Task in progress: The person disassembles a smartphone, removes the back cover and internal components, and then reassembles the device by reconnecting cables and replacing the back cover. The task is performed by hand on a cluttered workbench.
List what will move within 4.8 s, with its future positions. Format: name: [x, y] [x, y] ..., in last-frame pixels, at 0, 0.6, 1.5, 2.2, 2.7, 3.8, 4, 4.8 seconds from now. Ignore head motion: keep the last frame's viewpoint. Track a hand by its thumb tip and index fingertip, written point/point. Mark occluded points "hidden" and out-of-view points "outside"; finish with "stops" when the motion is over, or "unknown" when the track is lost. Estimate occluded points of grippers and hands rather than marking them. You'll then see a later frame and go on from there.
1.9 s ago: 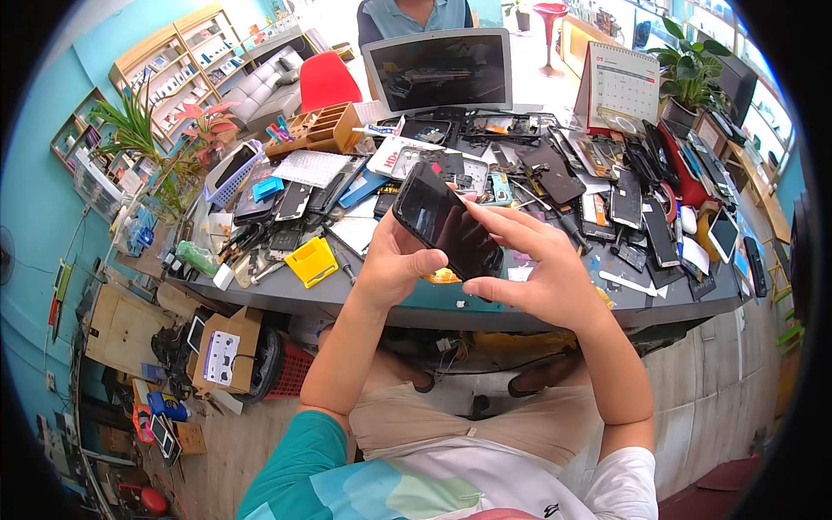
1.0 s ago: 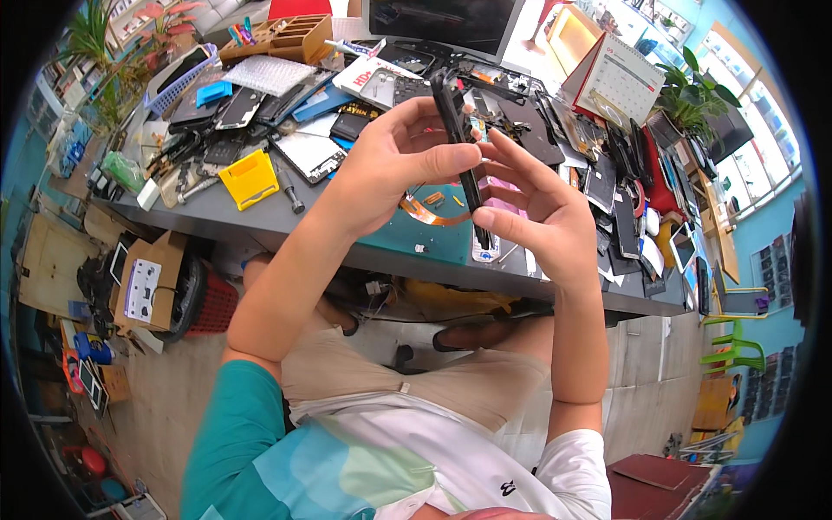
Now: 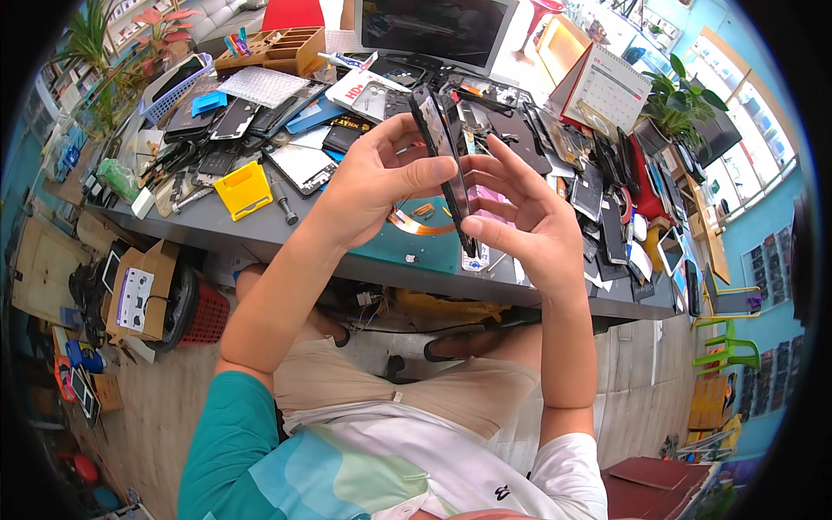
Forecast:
black smartphone with open back: [445, 166] [442, 171] [438, 176] [441, 176] [443, 179] [436, 183] [436, 181] [399, 148]
left hand: [450, 164]/[444, 130] [445, 166]/[442, 133] [437, 205]/[439, 126] [441, 216]/[442, 127] [441, 225]/[451, 129] [433, 247]/[450, 133] [431, 243]/[449, 135] [345, 110]/[405, 100]
right hand: [466, 226]/[491, 138] [459, 226]/[486, 137] [449, 251]/[470, 154] [450, 255]/[464, 176] [451, 262]/[464, 180] [449, 267]/[461, 192] [450, 265]/[461, 191] [492, 186]/[493, 149]

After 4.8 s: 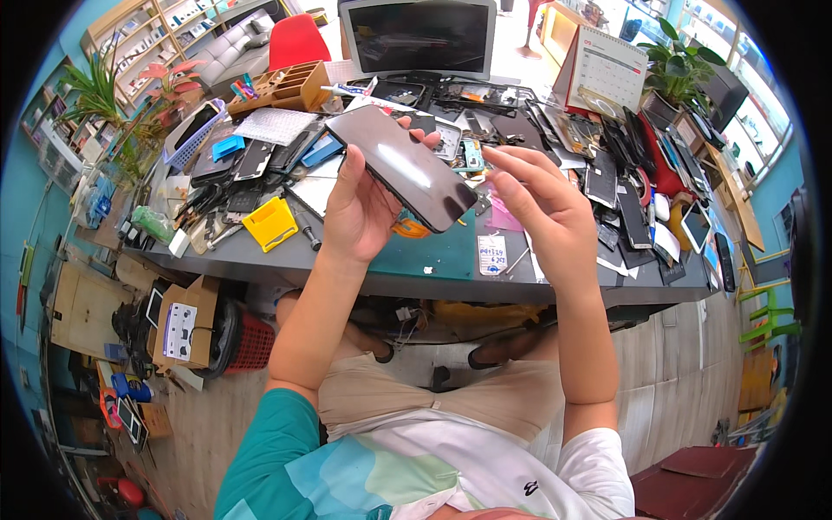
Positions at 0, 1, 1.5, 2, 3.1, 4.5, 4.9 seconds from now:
black smartphone with open back: [402, 168] [405, 165] [406, 168] [397, 159] [435, 146] [421, 187] [423, 183]
left hand: [343, 141]/[401, 120] [347, 143]/[402, 120] [354, 146]/[411, 125] [349, 148]/[382, 118] [370, 98]/[407, 112] [411, 176]/[448, 177] [437, 203]/[449, 174]
right hand: [489, 190]/[487, 154] [469, 222]/[460, 200] [464, 228]/[456, 206] [439, 225]/[445, 195] [461, 207]/[450, 191] [470, 185]/[454, 168] [467, 165]/[459, 146]

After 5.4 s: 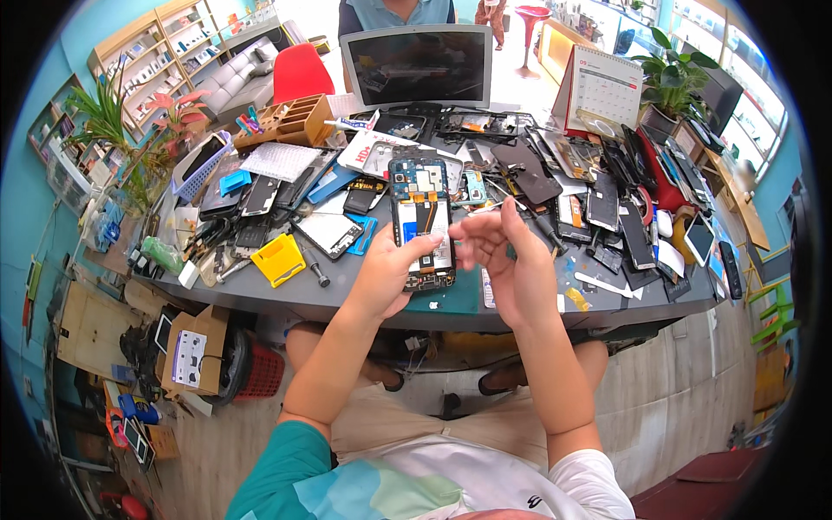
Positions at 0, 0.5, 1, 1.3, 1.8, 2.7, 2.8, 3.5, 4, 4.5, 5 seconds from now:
left hand: [437, 235]/[447, 220] [439, 231]/[446, 212] [438, 233]/[446, 211] [438, 234]/[444, 210] [438, 238]/[443, 208] [429, 234]/[434, 210] [427, 234]/[432, 209] [436, 231]/[444, 212] [433, 236]/[439, 218] [433, 233]/[441, 214] [439, 234]/[447, 218]
right hand: [510, 204]/[468, 223] [430, 260]/[451, 207] [427, 259]/[450, 197] [423, 262]/[446, 197] [419, 268]/[442, 196] [410, 280]/[445, 199] [406, 281]/[444, 201] [415, 290]/[451, 198] [406, 291]/[436, 201] stops

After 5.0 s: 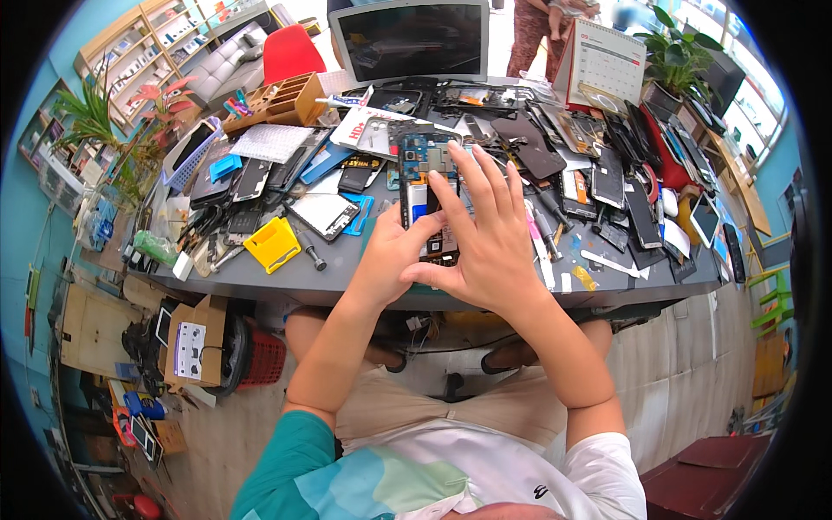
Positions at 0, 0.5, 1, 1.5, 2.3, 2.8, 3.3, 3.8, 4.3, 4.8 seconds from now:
small green circuit board: hidden hidden hidden hidden [468, 254] [474, 250] [445, 259] [426, 255] [429, 250] [439, 251]
left hand: [440, 211]/[448, 195] [446, 213]/[455, 197] [454, 216]/[465, 205] [442, 205]/[452, 187] [434, 205]/[449, 196] [434, 205]/[449, 195] [427, 201]/[445, 189] [422, 198]/[442, 183] [427, 220]/[444, 185] [442, 241]/[441, 179]
right hand: [403, 276]/[441, 176] [403, 284]/[441, 175] [409, 274]/[443, 172] [420, 269]/[445, 177] [480, 274]/[479, 245] [495, 260]/[490, 241] [473, 266]/[467, 248] [455, 263]/[452, 243] [463, 260]/[458, 242] [474, 250]/[467, 239]

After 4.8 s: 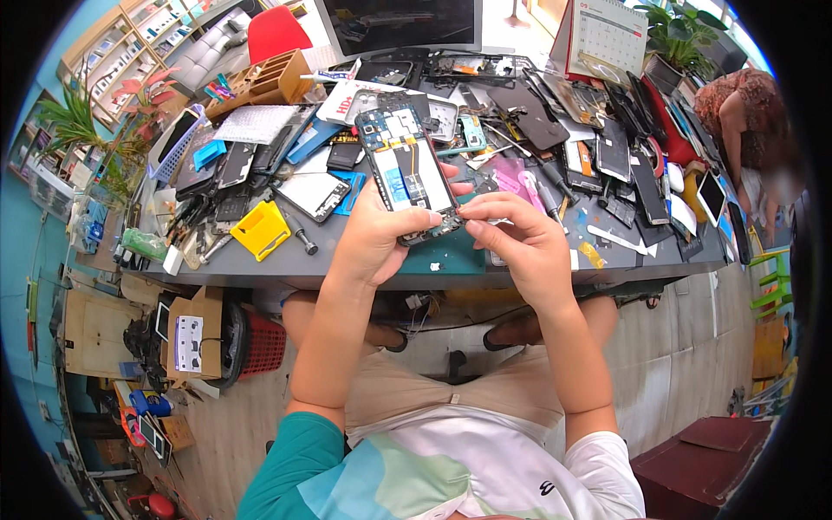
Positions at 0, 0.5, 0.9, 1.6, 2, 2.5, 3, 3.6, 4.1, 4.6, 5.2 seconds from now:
left hand: [438, 218]/[434, 151] [433, 212]/[435, 153] [425, 209]/[432, 153] [421, 211]/[430, 152] [429, 215]/[431, 151] stops
right hand: [473, 227]/[465, 215] [473, 231]/[468, 217] [467, 229]/[462, 214] [460, 233]/[457, 216] [458, 234]/[457, 214] [455, 233]/[459, 210] [456, 235]/[451, 209] stops

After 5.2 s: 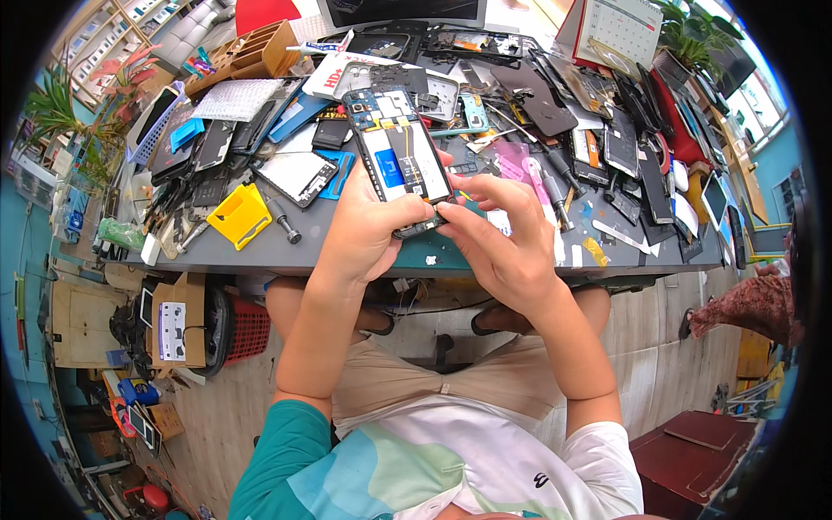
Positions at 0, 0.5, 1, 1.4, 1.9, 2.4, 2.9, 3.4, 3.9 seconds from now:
small green circuit board: [422, 225] [412, 222] [415, 223] [414, 224] [421, 227] [424, 234] [425, 241] stops
left hand: [428, 206]/[424, 138] [419, 212]/[427, 148] [413, 211]/[424, 142] [410, 215]/[420, 141] [423, 209]/[435, 144] [437, 204]/[440, 144] [444, 202]/[447, 148] [447, 205]/[447, 151] [447, 209]/[449, 158]
right hand: [451, 226]/[448, 204] [454, 234]/[444, 206] [460, 237]/[443, 209] [442, 234]/[442, 210] [452, 241]/[463, 208] [459, 145]/[455, 143] [464, 145]/[451, 140] [466, 151]/[458, 145] [463, 154]/[463, 148]

